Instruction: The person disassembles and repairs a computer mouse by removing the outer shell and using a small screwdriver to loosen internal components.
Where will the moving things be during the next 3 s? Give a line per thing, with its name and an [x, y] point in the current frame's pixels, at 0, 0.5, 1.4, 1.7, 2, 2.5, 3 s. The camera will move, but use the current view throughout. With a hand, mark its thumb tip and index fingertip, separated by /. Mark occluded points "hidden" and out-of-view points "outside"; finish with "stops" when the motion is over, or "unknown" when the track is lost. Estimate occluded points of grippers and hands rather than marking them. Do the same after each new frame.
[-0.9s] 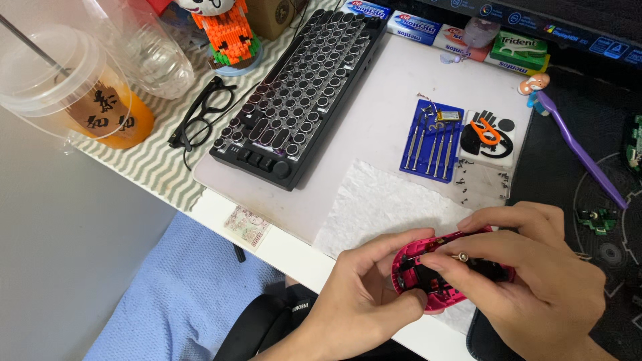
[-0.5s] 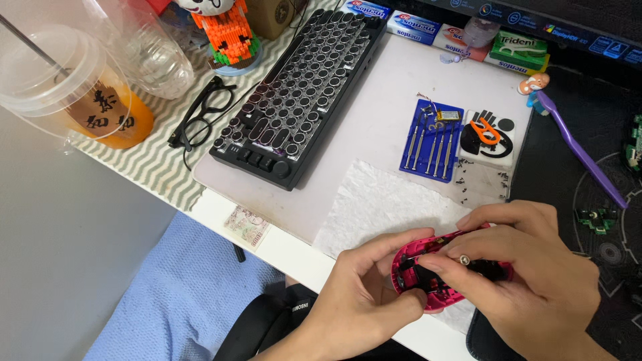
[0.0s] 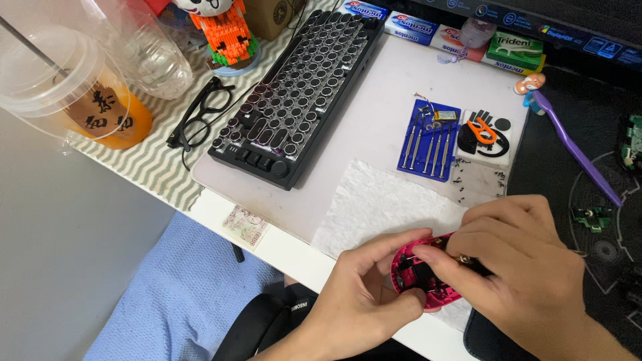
pink computer mouse shell: [445, 272] [439, 273] [429, 271] [429, 271] [427, 272] [432, 262] [430, 262]
small metal precision screwdriver: [459, 259] hidden hidden hidden hidden [474, 239] [451, 238]
left hand: [428, 297]/[435, 235] [432, 302]/[434, 237] [417, 297]/[423, 234] [413, 296]/[424, 230] [410, 301]/[419, 231] [406, 289]/[416, 227] [405, 288]/[414, 226]
right hand: [418, 244]/[452, 261] [411, 261]/[458, 266] [415, 259]/[467, 274] [414, 258]/[431, 255] [412, 265]/[457, 277] [444, 252]/[457, 253] [441, 251]/[457, 252]

